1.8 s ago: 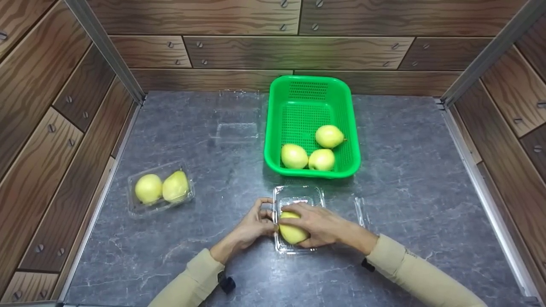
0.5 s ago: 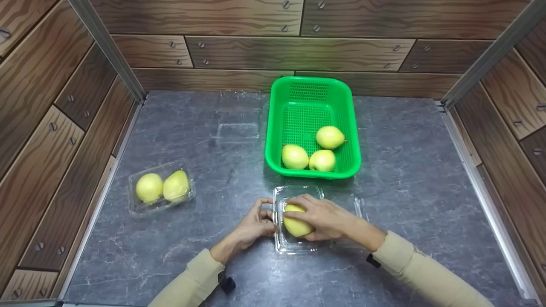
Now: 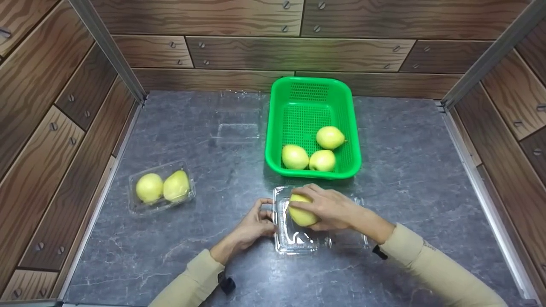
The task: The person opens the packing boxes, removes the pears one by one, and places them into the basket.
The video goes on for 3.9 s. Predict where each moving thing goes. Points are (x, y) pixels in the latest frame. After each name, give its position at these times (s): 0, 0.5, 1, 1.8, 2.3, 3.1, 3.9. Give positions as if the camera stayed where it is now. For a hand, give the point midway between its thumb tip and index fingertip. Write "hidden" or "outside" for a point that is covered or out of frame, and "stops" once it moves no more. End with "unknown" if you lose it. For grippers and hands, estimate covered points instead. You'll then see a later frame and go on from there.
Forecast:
yellow pear: (303, 210) (306, 198) (311, 181) (313, 155) (313, 143) (311, 138) (306, 140)
right hand: (306, 219) (310, 208) (313, 191) (316, 166) (314, 154) (312, 147) (307, 147)

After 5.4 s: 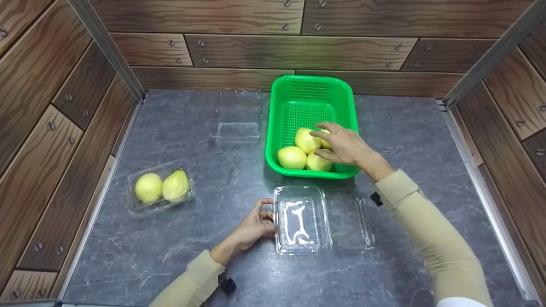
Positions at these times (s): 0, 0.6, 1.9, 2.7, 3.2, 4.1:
open clear plastic clamshell box: (324, 219) (324, 219) (324, 219) (328, 219) (334, 216) (341, 217)
left hand: (285, 219) (285, 219) (285, 219) (289, 220) (292, 214) (307, 223)
right hand: (319, 149) (335, 158) (365, 198) (372, 205) (377, 203) (382, 200)

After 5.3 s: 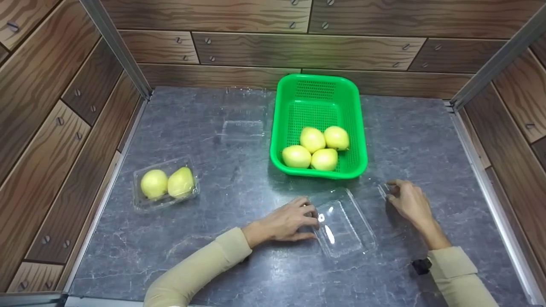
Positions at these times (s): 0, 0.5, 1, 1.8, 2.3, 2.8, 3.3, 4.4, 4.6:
open clear plastic clamshell box: (356, 215) (362, 214) (373, 212) (382, 202) (383, 201) (386, 199) (395, 195) (402, 180) (405, 175)
left hand: (323, 235) (330, 233) (338, 231) (347, 224) (349, 220) (338, 211) (318, 189) (302, 176) (302, 175)
right hand: (392, 192) (394, 189) (382, 199) (357, 221) (355, 225) (359, 226) (370, 224) (394, 215) (398, 213)

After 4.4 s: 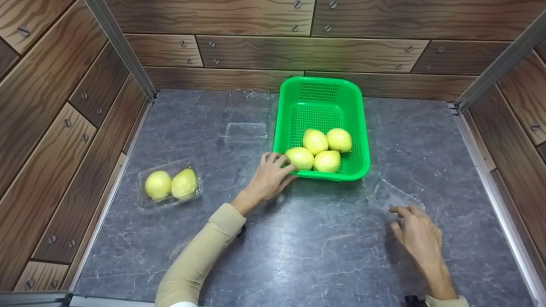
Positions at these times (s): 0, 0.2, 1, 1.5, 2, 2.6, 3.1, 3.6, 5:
open clear plastic clamshell box: (405, 182) (408, 177) (404, 163) (401, 154) (398, 143) (395, 135) stops
left hand: (304, 177) (304, 177) (305, 177) (305, 178) (305, 177) (304, 178) (304, 177) (304, 177) (254, 180)
right hand: (397, 218) (402, 216) (410, 203) (415, 192) (415, 179) (413, 171) (408, 166) (384, 169) (352, 182)

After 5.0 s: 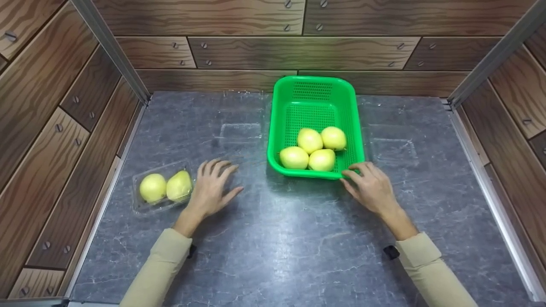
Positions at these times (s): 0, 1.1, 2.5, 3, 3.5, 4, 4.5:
closed clear plastic box with two pears: (165, 188) (166, 187) (183, 188) (196, 190) (208, 191) (215, 193) (229, 198)
left hand: (249, 180) (193, 194) (210, 197) (222, 200) (234, 203) (242, 205) (254, 211)

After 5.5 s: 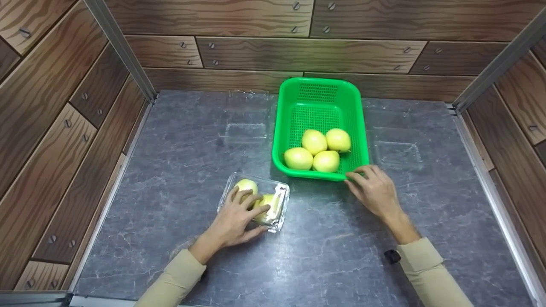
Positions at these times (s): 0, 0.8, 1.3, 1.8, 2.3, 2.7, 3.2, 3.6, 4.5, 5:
closed clear plastic box with two pears: (255, 202) (264, 207) (265, 207) (265, 208) (265, 208) (265, 208) (269, 210) (272, 211) (279, 213) (278, 213)
left hand: (278, 220) (285, 226) (278, 222) (258, 217) (255, 215) (255, 215) (260, 213) (263, 211) (265, 205) (255, 202)
right hand: (352, 182) (352, 182) (343, 186) (314, 208) (299, 218) (297, 218) (298, 221) (301, 225) (305, 234) (304, 235)

